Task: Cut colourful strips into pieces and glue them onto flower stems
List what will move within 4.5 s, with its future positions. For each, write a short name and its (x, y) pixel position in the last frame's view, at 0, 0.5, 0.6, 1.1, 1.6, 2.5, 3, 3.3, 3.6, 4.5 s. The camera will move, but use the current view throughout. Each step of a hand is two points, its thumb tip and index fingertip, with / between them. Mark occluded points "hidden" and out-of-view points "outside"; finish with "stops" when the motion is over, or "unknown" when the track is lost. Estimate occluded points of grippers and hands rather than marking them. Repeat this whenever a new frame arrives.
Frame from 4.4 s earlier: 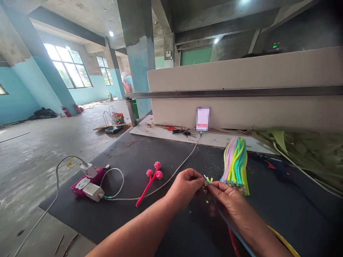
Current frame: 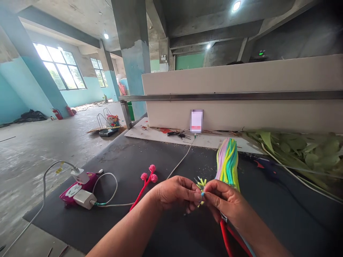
blue pipe cleaner with coiled tip: (229, 225) (236, 238) (236, 242) (237, 251) (238, 252) (231, 250) (231, 246) (232, 242) (238, 242) (238, 245)
left hand: (202, 198)/(201, 199) (205, 185)/(203, 190) (205, 185)/(205, 189) (199, 193)/(201, 197) (197, 200)/(197, 208) (202, 194)/(193, 199) (201, 192)/(196, 194) (200, 194)/(197, 193) (199, 192)/(204, 195) (203, 188)/(198, 191)
right hand: (204, 191)/(207, 197) (203, 187)/(204, 195) (202, 188)/(204, 198) (203, 198)/(204, 206) (200, 200)/(204, 209) (196, 196)/(197, 202) (198, 193)/(200, 200) (200, 189)/(201, 197) (206, 187)/(211, 198) (201, 188)/(204, 194)

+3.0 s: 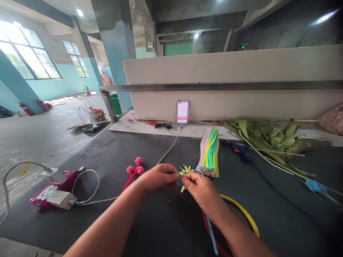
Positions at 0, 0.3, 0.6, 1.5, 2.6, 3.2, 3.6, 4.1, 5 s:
blue pipe cleaner with coiled tip: (207, 220) (208, 217) (213, 216) (212, 219) (215, 215) (211, 217) (203, 216) (201, 217) (201, 218)
left hand: (183, 177)/(178, 180) (182, 179)/(180, 179) (181, 177)/(186, 180) (185, 174)/(181, 176) (188, 180)/(184, 180) (184, 174)/(179, 177) (182, 178)/(180, 178) (183, 176)/(181, 177) (186, 177)/(184, 176)
right hand: (181, 178)/(183, 185) (182, 175)/(184, 182) (187, 173)/(192, 182) (183, 174)/(186, 179) (190, 177)/(191, 185) (186, 176)/(187, 185) (182, 177)/(183, 189) (182, 176)/(182, 187) (186, 176)/(186, 190)

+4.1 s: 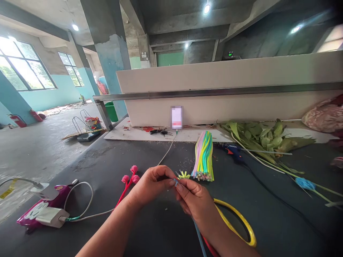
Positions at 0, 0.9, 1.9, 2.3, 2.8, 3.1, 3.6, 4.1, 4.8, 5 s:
blue pipe cleaner with coiled tip: (195, 223) (195, 225) (193, 218) (191, 217) (191, 221) (193, 222) (193, 223) (192, 221) (193, 225) (193, 225)
left hand: (176, 183)/(174, 183) (179, 183)/(177, 183) (178, 178)/(175, 182) (179, 177)/(176, 183) (181, 178)/(177, 182) (180, 177)/(177, 181) (179, 180)/(178, 181) (179, 180)/(179, 181) (177, 182)/(176, 181) (176, 180)/(175, 182)

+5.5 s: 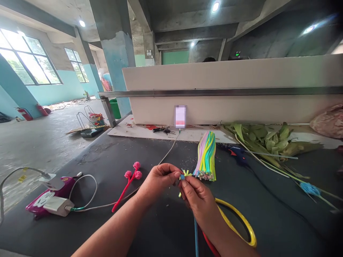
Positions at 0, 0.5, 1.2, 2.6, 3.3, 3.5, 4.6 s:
blue pipe cleaner with coiled tip: (195, 221) (195, 221) (195, 220) (197, 231) (193, 214) (195, 218) (168, 204)
left hand: (181, 174)/(181, 177) (182, 175)/(182, 178) (181, 177)/(182, 177) (182, 178)/(178, 184) (179, 170)/(176, 173) (183, 172)/(177, 177) (175, 170)/(176, 175)
right hand: (182, 181)/(182, 192) (180, 181)/(179, 192) (183, 178)/(179, 190) (178, 185)/(178, 196) (178, 180)/(175, 187) (178, 181)/(177, 189) (197, 168)/(194, 166)

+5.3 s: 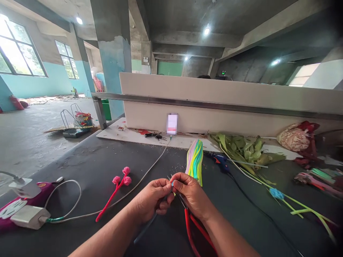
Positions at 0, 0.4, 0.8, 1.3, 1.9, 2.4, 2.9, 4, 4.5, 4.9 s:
blue pipe cleaner with coiled tip: (154, 216) (158, 213) (158, 212) (159, 213) (164, 216) (157, 216) (154, 213) hidden (152, 212) (152, 212)
teal green pipe cleaner: hidden hidden hidden hidden hidden hidden hidden (202, 159) (200, 214) (190, 226)
left hand: (172, 184)/(170, 191) (174, 185)/(172, 191) (172, 184)/(172, 190) (175, 184)/(173, 190) (175, 186)/(173, 190) (173, 189)/(165, 191) (164, 188)/(162, 188) (197, 177)/(196, 174) outside unknown
right hand: (173, 181)/(172, 183) (174, 180)/(172, 183) (173, 181)/(170, 183) (173, 178)/(171, 183) (173, 181)/(171, 183) (184, 173)/(180, 169) (204, 174)/(208, 179) (199, 178)/(198, 171) (199, 177)/(192, 170) (193, 172)/(188, 166)

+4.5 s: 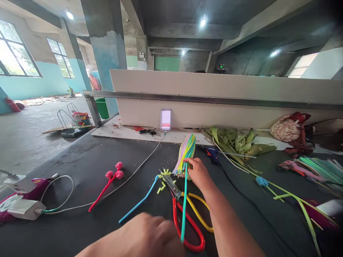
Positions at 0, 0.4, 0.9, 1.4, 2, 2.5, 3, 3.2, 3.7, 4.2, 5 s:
teal green pipe cleaner: (185, 200) (173, 209) (148, 229) (98, 222) (115, 220) (118, 221) (119, 216) (122, 214) (122, 211) (127, 203) (173, 211)
scissors with red and yellow handles: (181, 199) (181, 199) (182, 199) (188, 195) (186, 204) (186, 216) (185, 203) (199, 193) (187, 210) (193, 212) (219, 197)
right hand: (189, 168)/(183, 162) (182, 163)/(177, 158) (177, 205)/(175, 195) (190, 202)/(185, 186) (191, 224)/(172, 212) (193, 238)/(182, 224) (190, 220)/(181, 210) (193, 207)/(185, 197) (183, 210)/(177, 216) (188, 217)/(184, 217) (210, 196)/(215, 209)

